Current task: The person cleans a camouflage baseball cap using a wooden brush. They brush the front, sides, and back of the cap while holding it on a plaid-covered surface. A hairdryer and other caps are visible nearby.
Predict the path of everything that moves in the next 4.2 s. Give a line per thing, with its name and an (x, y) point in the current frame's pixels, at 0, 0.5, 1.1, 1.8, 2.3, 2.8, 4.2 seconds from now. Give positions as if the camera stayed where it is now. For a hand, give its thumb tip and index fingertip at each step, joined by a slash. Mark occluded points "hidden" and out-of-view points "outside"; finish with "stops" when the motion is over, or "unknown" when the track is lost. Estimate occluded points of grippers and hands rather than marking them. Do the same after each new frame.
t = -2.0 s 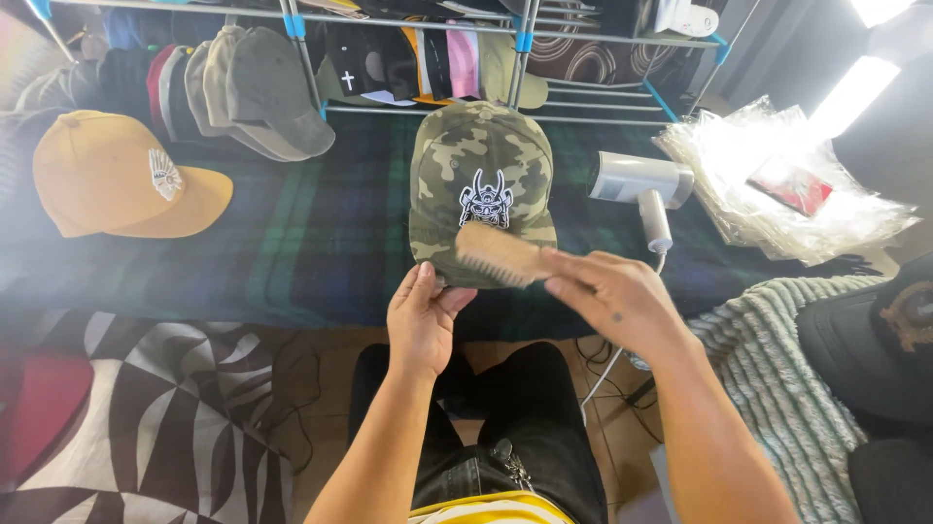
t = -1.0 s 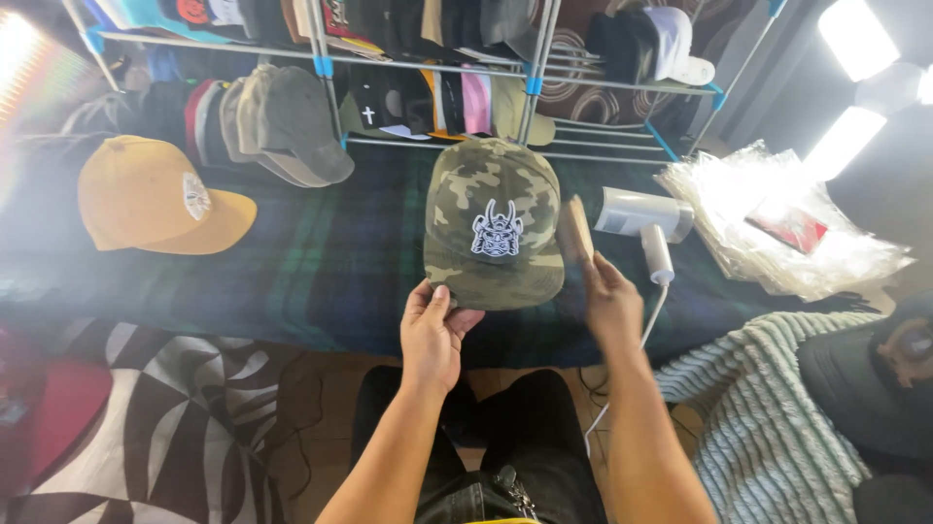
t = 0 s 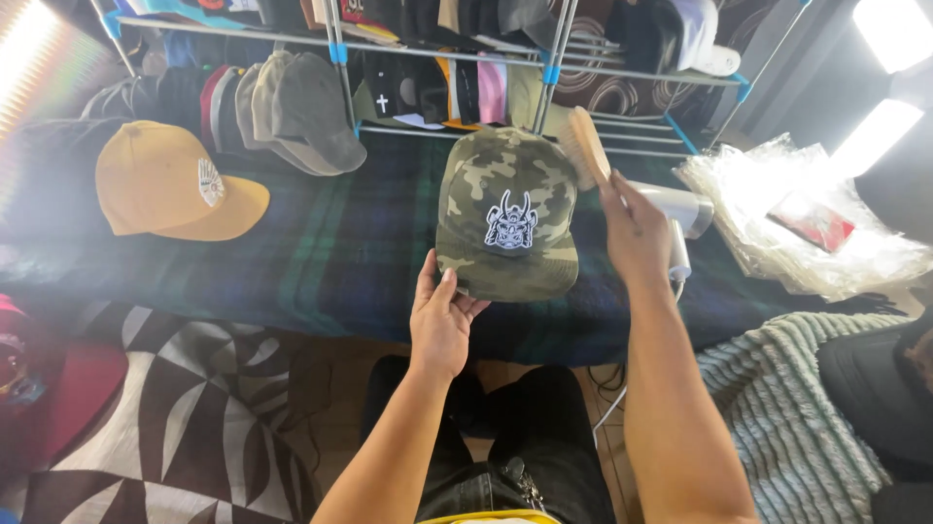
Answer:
wooden brush: (588, 150) (470, 162) (479, 126) (427, 206) (410, 216) (420, 198) (427, 227)
left hand: (446, 273)/(433, 252) (431, 272)/(433, 253) (470, 160)/(458, 122) (416, 241)/(400, 216) (406, 246)/(402, 227) (407, 209)/(397, 212) (429, 288)/(405, 272)
right hand: (607, 186)/(612, 175) (512, 196)/(501, 175) (567, 181)/(578, 159) (576, 195)/(576, 185) (574, 192)/(572, 182) (573, 192)/(570, 184) (491, 287)/(496, 260)

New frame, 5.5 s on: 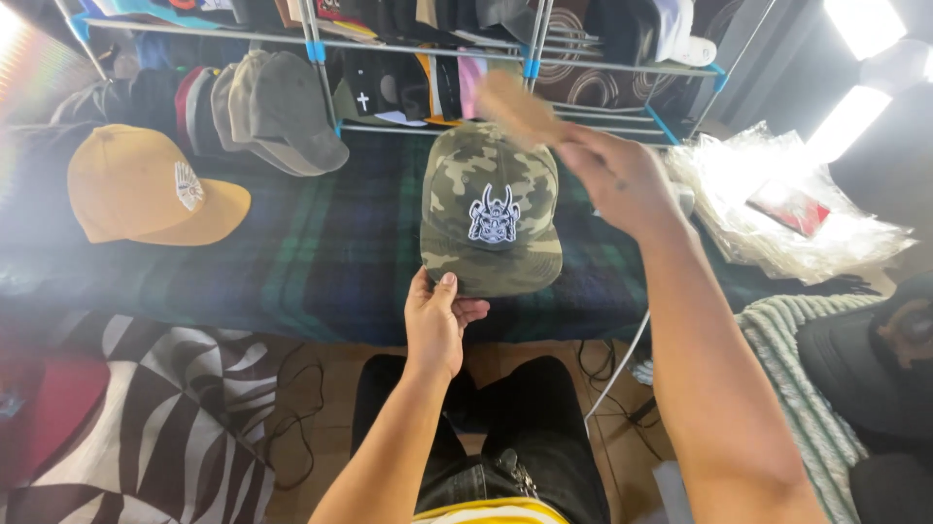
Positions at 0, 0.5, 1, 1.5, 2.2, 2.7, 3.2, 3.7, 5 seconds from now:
camouflage baseball cap: (491, 208) (489, 206) (490, 205) (487, 198) (488, 193) (492, 191) (492, 187) (500, 155) (520, 155)
wooden brush: (522, 114) (570, 150) (590, 179) (607, 167) (610, 165) (611, 162) (616, 161) (637, 123) (683, 90)
left hand: (447, 275)/(440, 259) (446, 272)/(431, 255) (424, 246)/(418, 238) (427, 232)/(422, 221) (424, 229)/(420, 220) (422, 217)/(419, 210) (429, 206)/(427, 193) (431, 182)/(423, 166) (446, 161)/(425, 132)
right hand: (564, 148)/(560, 129) (591, 192)/(578, 190) (546, 221)/(560, 228) (542, 226)/(574, 227) (546, 221)/(578, 224) (544, 218)/(577, 216) (550, 215)/(579, 209) (556, 190)/(586, 186) (596, 125)/(607, 142)

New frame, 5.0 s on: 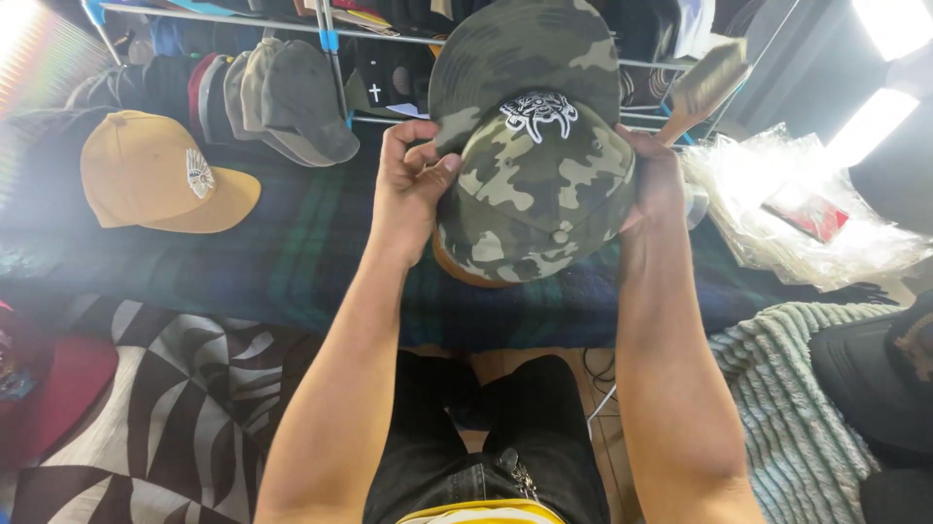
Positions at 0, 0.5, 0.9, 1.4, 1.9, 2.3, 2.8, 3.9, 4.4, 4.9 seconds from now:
camouflage baseball cap: (532, 153) (522, 144) (515, 141) (508, 155) (499, 153) (500, 172) (504, 174) (490, 175) (483, 183) (483, 183)
wooden brush: (703, 90) (632, 93) (645, 96) (637, 106) (602, 142) (591, 184) (614, 137) (496, 226) (503, 131) (426, 110)
left hand: (457, 158)/(437, 128) (446, 122)/(459, 110) (435, 145)/(453, 123) (431, 140)/(431, 153) (493, 218)/(490, 195) (493, 258)/(489, 234) (435, 181)/(435, 169) (482, 249)/(481, 243) (467, 266)/(449, 232) (467, 274)/(448, 239)
right hand: (611, 125)/(623, 141) (598, 147)/(600, 136) (588, 160)/(594, 148) (583, 168)/(593, 169) (527, 200)/(566, 200) (523, 238)/(564, 250) (579, 174)/(573, 196) (508, 256)/(519, 257) (537, 150)/(542, 123) (466, 126)/(466, 138)

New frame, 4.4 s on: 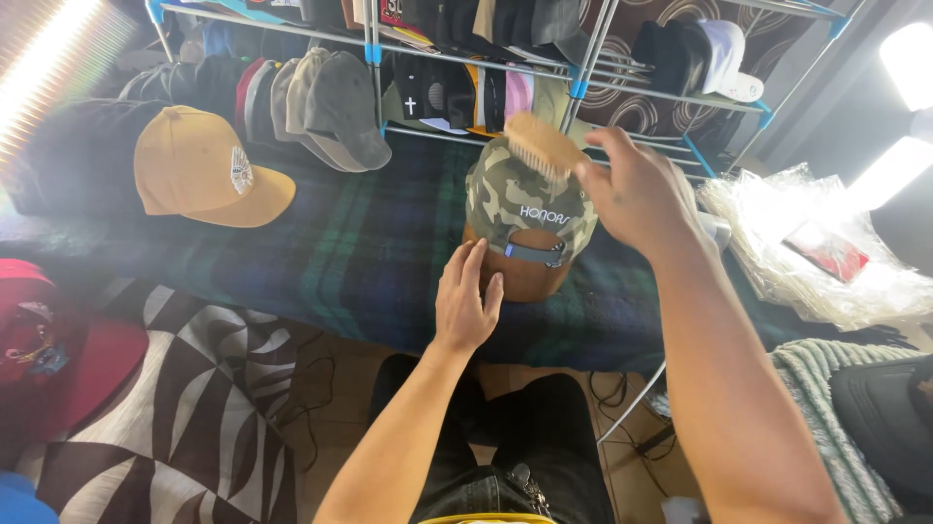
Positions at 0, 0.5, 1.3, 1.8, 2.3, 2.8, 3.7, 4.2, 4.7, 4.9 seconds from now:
wooden brush: (547, 148) (475, 123) (471, 231) (470, 264) (425, 252) (512, 208) (590, 242) (619, 220) (633, 202) (597, 161)
left hand: (497, 275)/(483, 241) (495, 283)/(480, 248) (474, 281)/(477, 256) (466, 285)/(475, 269) (463, 296)/(476, 286) (469, 288)/(479, 271) (510, 280)/(487, 234) stops
right hand: (579, 168)/(584, 144) (513, 141)/(509, 153) (516, 252)/(493, 234) (507, 281)/(499, 269) (457, 260)/(456, 263) (548, 246)/(550, 229) (587, 296)/(602, 273) (631, 254)/(624, 243) (648, 230)/(639, 225) (622, 198)/(618, 185)

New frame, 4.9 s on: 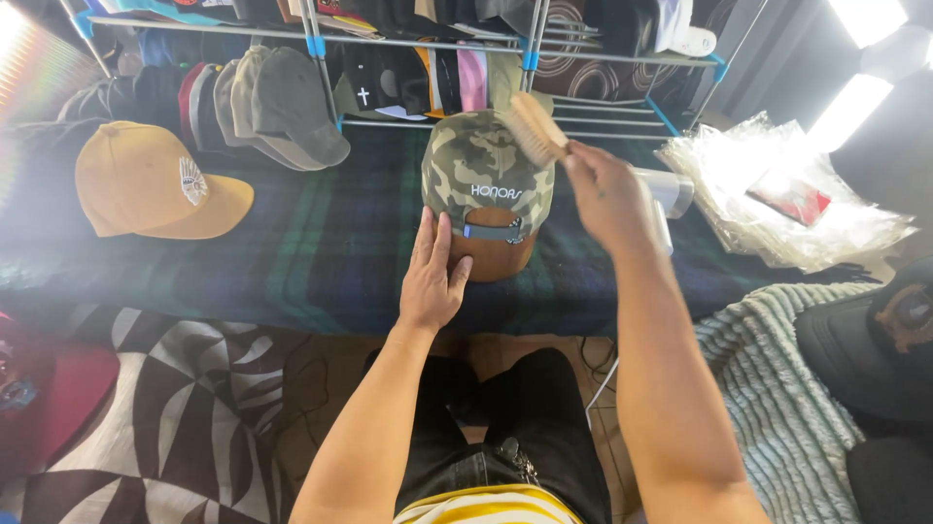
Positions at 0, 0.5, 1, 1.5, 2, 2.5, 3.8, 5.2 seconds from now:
wooden brush: (538, 130) (558, 217) (562, 222) (507, 123) (569, 177) (581, 151) (564, 215) (583, 184)
right hand: (565, 164)/(563, 152) (575, 233)/(566, 233) (566, 265)/(569, 249) (543, 153)/(543, 134) (587, 183)/(585, 193) (583, 211)/(589, 187) (572, 243)/(569, 232) (588, 241)/(591, 225)

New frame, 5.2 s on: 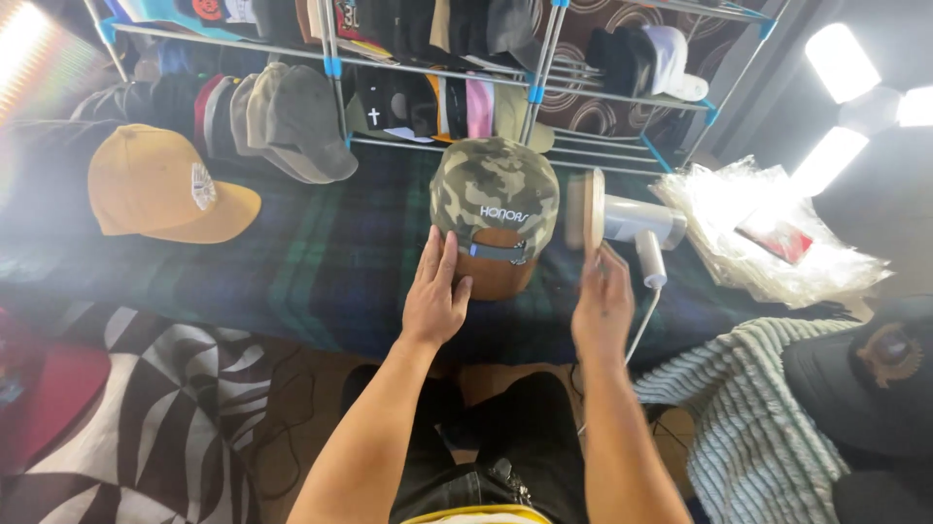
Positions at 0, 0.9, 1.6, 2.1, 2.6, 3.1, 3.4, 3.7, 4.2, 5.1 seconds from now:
wooden brush: (589, 213) (575, 205) (494, 173) (439, 209) (450, 256) (474, 173) (412, 235) (413, 218) (458, 129) (428, 146)
left hand: (469, 279)/(452, 234) (469, 279)/(453, 234) (465, 281)/(449, 236) (462, 280)/(448, 247) (428, 297)/(438, 284) (483, 211)/(442, 171) (421, 253)/(402, 238) (410, 237)/(400, 223) (449, 151)/(434, 157) (422, 188)/(415, 171)
right hand: (592, 266)/(595, 251) (584, 242)/(583, 228) (522, 212)/(525, 220) (485, 245)/(470, 224) (479, 292)/(478, 279) (539, 247)/(547, 228) (551, 224)/(562, 218) (553, 216)/(556, 211) (549, 216)/(552, 211) (548, 225)/(555, 212)

